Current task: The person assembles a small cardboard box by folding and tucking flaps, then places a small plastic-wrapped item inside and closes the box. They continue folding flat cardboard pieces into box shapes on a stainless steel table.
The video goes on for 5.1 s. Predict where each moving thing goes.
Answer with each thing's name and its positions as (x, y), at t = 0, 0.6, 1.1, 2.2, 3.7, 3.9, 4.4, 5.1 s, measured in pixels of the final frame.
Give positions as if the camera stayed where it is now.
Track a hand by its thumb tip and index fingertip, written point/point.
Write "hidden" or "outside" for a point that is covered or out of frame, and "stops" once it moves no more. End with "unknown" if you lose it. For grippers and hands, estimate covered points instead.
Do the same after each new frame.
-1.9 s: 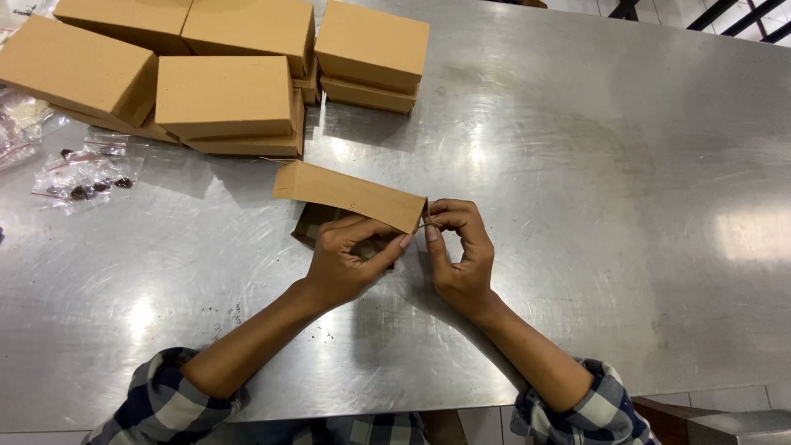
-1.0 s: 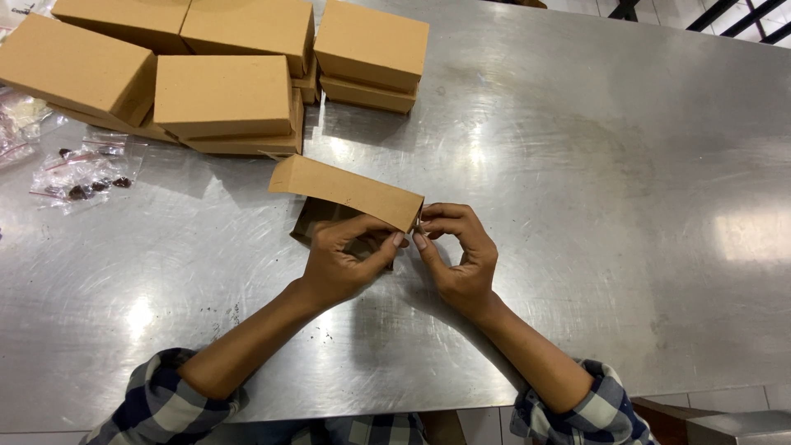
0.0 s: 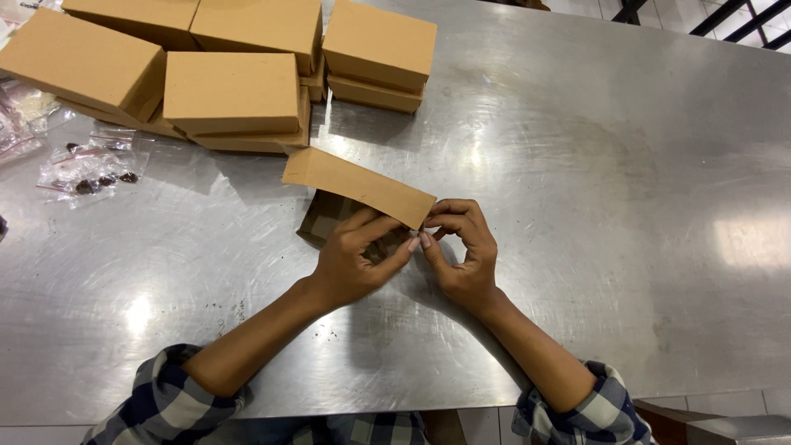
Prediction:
small brown cardboard box: (361, 205) (361, 206) (360, 206) (362, 207) (441, 248) (417, 235) (435, 241) (422, 236)
left hand: (417, 240)/(417, 223) (413, 247)/(417, 233) (413, 243)/(416, 228) (411, 245)/(408, 229) (391, 245)/(360, 214) (372, 213)/(343, 157) (385, 230)/(370, 187) (367, 200)/(364, 187)
right hand: (422, 231)/(426, 223) (419, 232)/(427, 225) (419, 233)/(425, 225) (421, 234)/(425, 226) (529, 193)/(527, 195) (506, 187)/(508, 188) (501, 183)/(504, 188) (496, 185)/(504, 174)

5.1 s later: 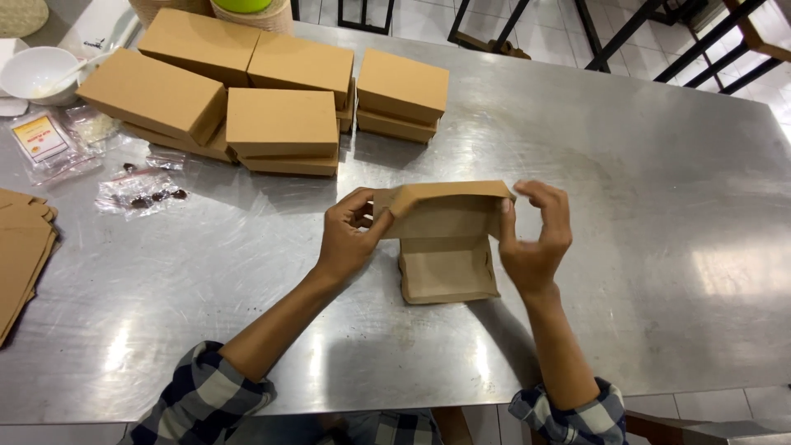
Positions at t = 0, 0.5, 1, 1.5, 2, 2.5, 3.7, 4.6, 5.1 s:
small brown cardboard box: (447, 240) (445, 222) (448, 221) (451, 224) (451, 224) (448, 223) (442, 232) (419, 220) (398, 214)
left hand: (398, 211)/(396, 200) (390, 205)/(392, 187) (398, 210)/(398, 201) (399, 210)/(398, 201) (403, 214)/(403, 205) (402, 212)/(395, 201) (396, 222)/(396, 220) (363, 201)/(358, 205) (343, 190)/(337, 195)
right hand: (510, 196)/(517, 187) (410, 205)/(410, 206) (414, 214)/(422, 215) (407, 219)/(412, 220) (405, 220)/(414, 218) (408, 225)/(404, 214) (407, 223)/(407, 228) (387, 240)/(379, 232) (446, 192)/(453, 183)

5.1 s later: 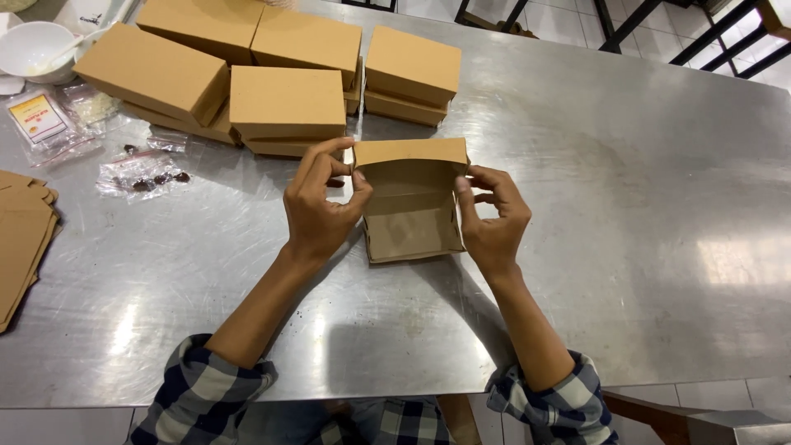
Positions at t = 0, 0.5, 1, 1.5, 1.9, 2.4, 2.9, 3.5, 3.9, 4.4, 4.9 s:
small brown cardboard box: (412, 200) (421, 207) (413, 209) (406, 205) (375, 209) (388, 196) (391, 233) (389, 206) (392, 207) (386, 207) (379, 199)
small plastic bag with dark item: hidden hidden hidden hidden hidden (127, 179) (169, 204) (350, 240) (342, 255) stops
left hand: (354, 174)/(349, 179) (371, 183)/(369, 188) (359, 177)/(354, 191) (379, 192)/(366, 186) (272, 199)/(281, 191) (336, 159)/(350, 182) (334, 160)/(349, 173) (329, 170)/(351, 196) (327, 163)/(349, 178) (331, 163)/(342, 176) (324, 158)/(338, 181)
right hand: (461, 178)/(468, 168) (478, 170)/(479, 170) (469, 183)/(472, 186) (455, 175)/(463, 175) (191, 202)/(175, 191) (127, 182)/(121, 174) (162, 193)/(141, 191) (367, 223)/(363, 230) (357, 262)/(361, 268) (157, 212)/(151, 194) (89, 148)/(94, 147)

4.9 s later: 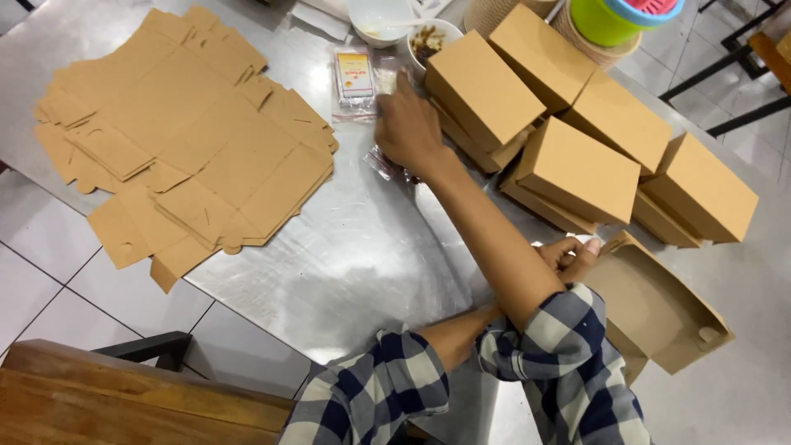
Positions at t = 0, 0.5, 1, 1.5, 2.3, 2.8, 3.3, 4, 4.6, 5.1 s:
small brown cardboard box: (637, 315) (628, 315) (626, 313) (614, 312) (602, 317) (595, 317) (666, 285) (642, 299) (640, 294) (651, 313)
small plastic bag with dark item: (549, 333) (549, 333) (549, 333) (549, 333) (549, 333) (523, 319) (586, 260) hidden hidden hidden
small plastic bag of pale bits: hidden (411, 91) (565, 241) (612, 354) (613, 356) (570, 350) (622, 299) hidden hidden hidden
small plastic bag of pale bits: hidden (396, 79) (439, 238) stops
left hand: (597, 244)/(587, 266) (591, 241)/(587, 264) (578, 241)/(580, 267) (580, 245)/(563, 274) (569, 246)/(568, 273) (584, 252)/(588, 261) (648, 384)/(657, 262) (625, 358)/(657, 275) (631, 347)/(637, 266) (649, 320)/(637, 275)
right hand: (385, 118)/(383, 115) (426, 158)/(418, 114) (561, 286)/(556, 252) (604, 387)/(608, 352) (651, 373)/(654, 365) (649, 329)/(645, 320) (716, 323)/(711, 306) (647, 343)/(663, 304) (633, 353)/(674, 298) (656, 342)/(718, 303)

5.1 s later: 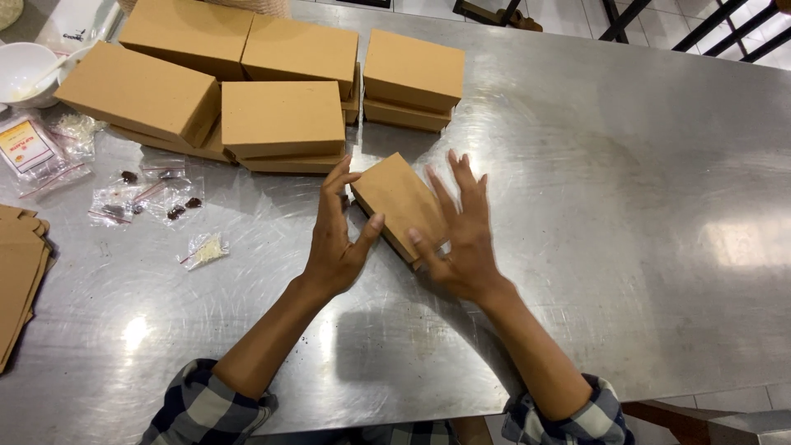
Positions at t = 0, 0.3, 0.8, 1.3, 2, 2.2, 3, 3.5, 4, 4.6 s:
small brown cardboard box: (398, 205) (396, 202) (415, 164) stops
flat cardboard box blank: (20, 274) (20, 274) (20, 274) (20, 274) (20, 274) outside outside outside (313, 287) (331, 294)
left hand: (383, 216)/(363, 181) (401, 231)/(396, 188) (378, 217)/(378, 206) (342, 365)/(316, 335) (93, 338)/(87, 316) (28, 322)/outside outside outside (203, 343)/(194, 324) (364, 282)/(348, 234)
right hand: (408, 229)/(426, 166) (390, 239)/(390, 194) (423, 196)/(414, 179) (407, 223)/(414, 173) (384, 280)/(361, 268) (385, 278)/(363, 265) (391, 275)/(369, 262) (394, 288)/(370, 271) (455, 257)/(434, 237) (438, 247)/(429, 226)

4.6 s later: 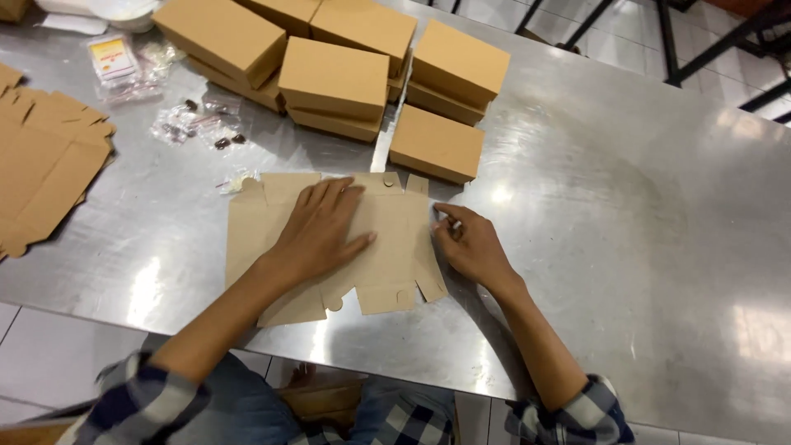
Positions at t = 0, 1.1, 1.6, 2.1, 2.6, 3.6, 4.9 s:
flat cardboard box blank: (334, 245) (326, 263) (330, 264) (349, 251) (335, 245) (328, 240) (326, 243)
left hand: (366, 240)/(360, 194) (402, 220)/(381, 185) (394, 197)/(386, 188) (402, 234)/(403, 185) (396, 290)/(402, 193) stops
right hand: (440, 226)/(436, 207) (438, 202)/(429, 193) (437, 197)/(427, 204) (447, 203)/(451, 233) (435, 212)/(444, 241) (409, 247)/(412, 199) (408, 233)/(413, 185)

